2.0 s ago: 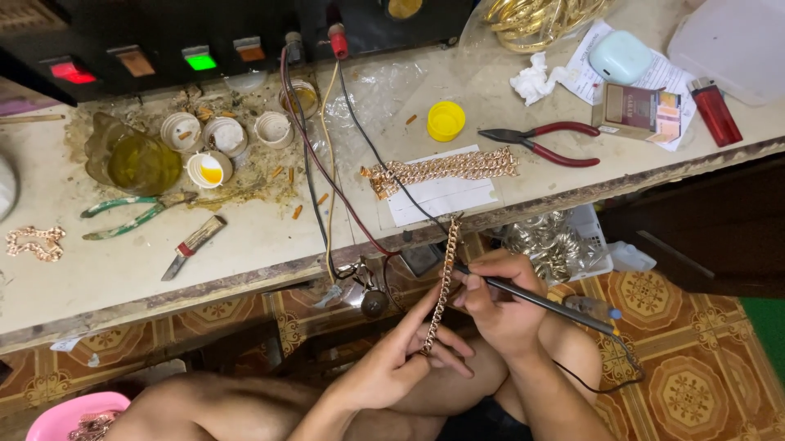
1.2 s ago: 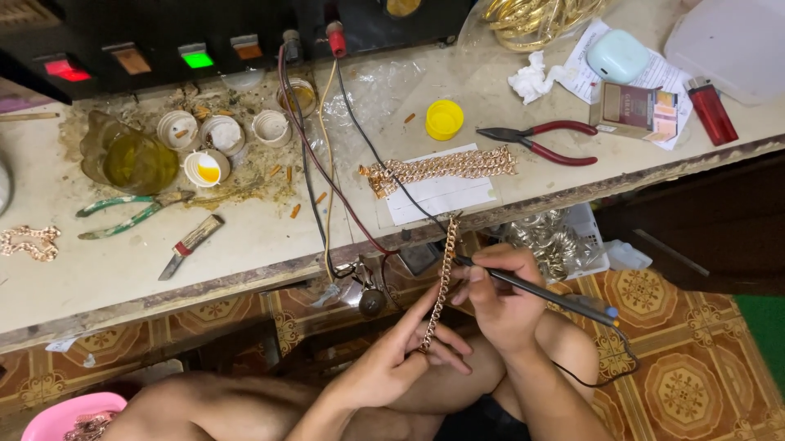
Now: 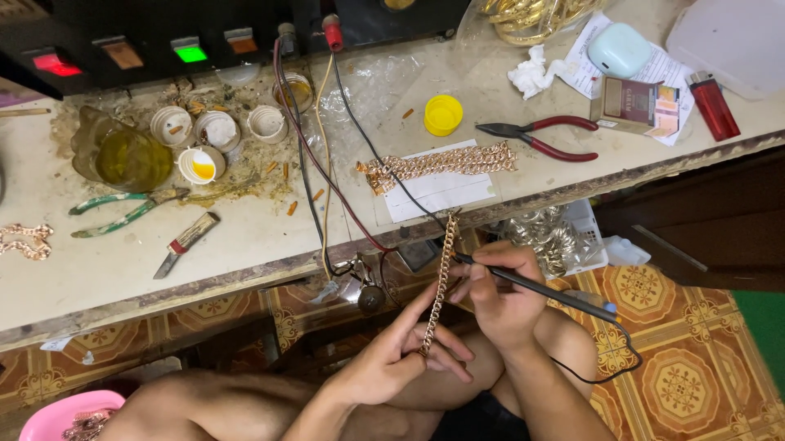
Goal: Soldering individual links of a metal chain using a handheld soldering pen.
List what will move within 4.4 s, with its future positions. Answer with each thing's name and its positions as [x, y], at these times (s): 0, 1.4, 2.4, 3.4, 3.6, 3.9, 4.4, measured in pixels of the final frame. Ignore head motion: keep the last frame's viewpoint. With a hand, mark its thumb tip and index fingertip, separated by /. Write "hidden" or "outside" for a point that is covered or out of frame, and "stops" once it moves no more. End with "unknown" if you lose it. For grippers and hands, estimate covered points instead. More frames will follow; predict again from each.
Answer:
rose-gold metal chain: [443, 283] [433, 283] [431, 283] [432, 278] [432, 277] [432, 276] [437, 258]
black corded soldering pen: [540, 288] [541, 264] stops
left hand: [430, 363]/[440, 283] [399, 366]/[430, 295] [397, 365]/[429, 295] [397, 355]/[427, 292] [401, 342]/[424, 291] [394, 339]/[425, 290] [384, 326]/[418, 287]
right hand: [475, 272]/[481, 264] [473, 261]/[478, 260] [473, 262]/[474, 258] [474, 251]/[475, 247] stops

